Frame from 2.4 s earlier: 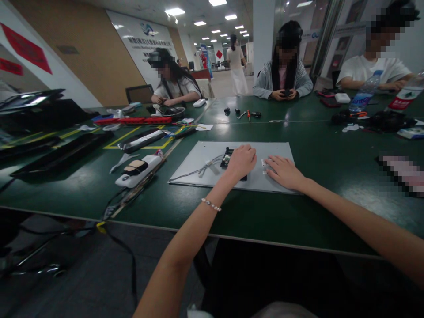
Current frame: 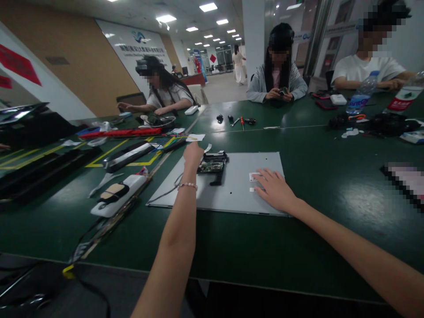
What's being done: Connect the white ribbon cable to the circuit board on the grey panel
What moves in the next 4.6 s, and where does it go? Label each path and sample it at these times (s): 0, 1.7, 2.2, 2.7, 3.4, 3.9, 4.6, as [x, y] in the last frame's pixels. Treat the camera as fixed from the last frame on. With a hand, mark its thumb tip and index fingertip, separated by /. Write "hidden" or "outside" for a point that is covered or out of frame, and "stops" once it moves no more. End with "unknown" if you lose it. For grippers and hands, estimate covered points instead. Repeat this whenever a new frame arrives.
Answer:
grey flat panel: [222, 183] [222, 183] [249, 187] [281, 193] [287, 198] stops
circuit board in black bracket with wires: [213, 164] [213, 164] [213, 164] [213, 164] [213, 164] [265, 176] [274, 180]
right hand: [256, 188]/[253, 176] [301, 194]/[290, 180] [319, 168]/[316, 158] [314, 181]/[315, 167] [317, 180]/[315, 171] [313, 183]/[310, 172] [289, 196]/[284, 169]

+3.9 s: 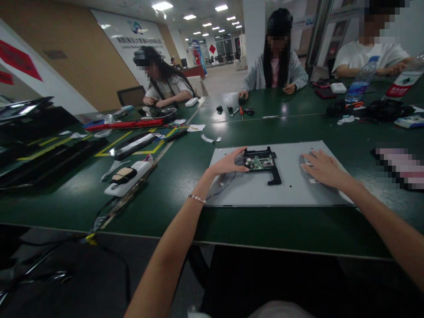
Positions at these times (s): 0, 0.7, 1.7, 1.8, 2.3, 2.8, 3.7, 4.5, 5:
circuit board in black bracket with wires: [260, 162] [268, 165] [268, 167] [267, 167] [268, 167] [272, 169] stops
short white tape piece: [219, 139] [219, 139] [218, 138] [218, 138] [232, 138] hidden hidden hidden hidden
left hand: [248, 170]/[248, 146] [255, 176]/[254, 150] [213, 141]/[218, 138] [214, 140]/[217, 138] [229, 139]/[230, 140] [265, 155]/[265, 157] [264, 156]/[266, 158] [265, 158]/[268, 160] [267, 156]/[270, 158]
right hand: [303, 166]/[301, 157] [280, 176]/[277, 152] [280, 175]/[275, 155] [279, 175]/[276, 154] [279, 175]/[275, 154] [281, 175]/[277, 154] [279, 177]/[272, 158] [272, 160]/[268, 161] [273, 158]/[270, 156]

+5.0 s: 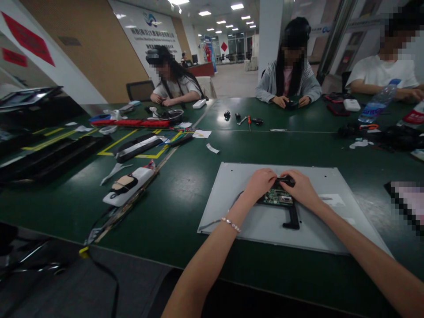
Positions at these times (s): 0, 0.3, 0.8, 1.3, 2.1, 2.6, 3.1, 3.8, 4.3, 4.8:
circuit board in black bracket with wires: [278, 193] [278, 194] [276, 195] [277, 195] [277, 193] [277, 197] [276, 203] stops
long white tape strip: [213, 148] [213, 148] [213, 148] [211, 149] hidden hidden [257, 190] [253, 187] [244, 204] [246, 214]
left hand: [275, 178]/[278, 180] [277, 178]/[278, 179] [270, 170]/[273, 164] [219, 155]/[219, 150] [226, 149]/[227, 150] [247, 180]/[248, 177] [250, 186]/[250, 185] [244, 188]/[240, 189] [239, 206]/[235, 210] [245, 202]/[244, 201]
right hand: [282, 182]/[279, 178] [282, 181]/[278, 177] [282, 179]/[277, 179] [283, 180]/[279, 180] [284, 179]/[279, 179] [287, 181]/[279, 177] [259, 190]/[254, 183] [262, 185]/[255, 181] [257, 202]/[252, 202] [253, 212]/[250, 212]

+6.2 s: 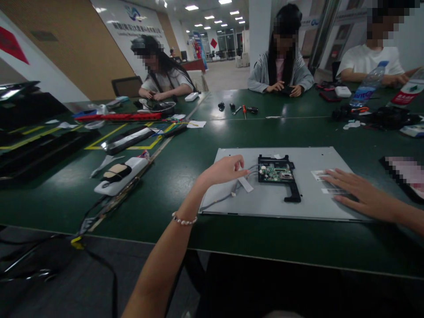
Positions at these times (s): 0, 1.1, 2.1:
circuit board in black bracket with wires: [276, 171] [276, 171] [209, 145]
left hand: [248, 172]/[243, 169] [252, 168]/[250, 170] [218, 147]/[208, 145]
right hand: [337, 198]/[324, 177] [253, 177]/[253, 164] [251, 174]/[249, 163]

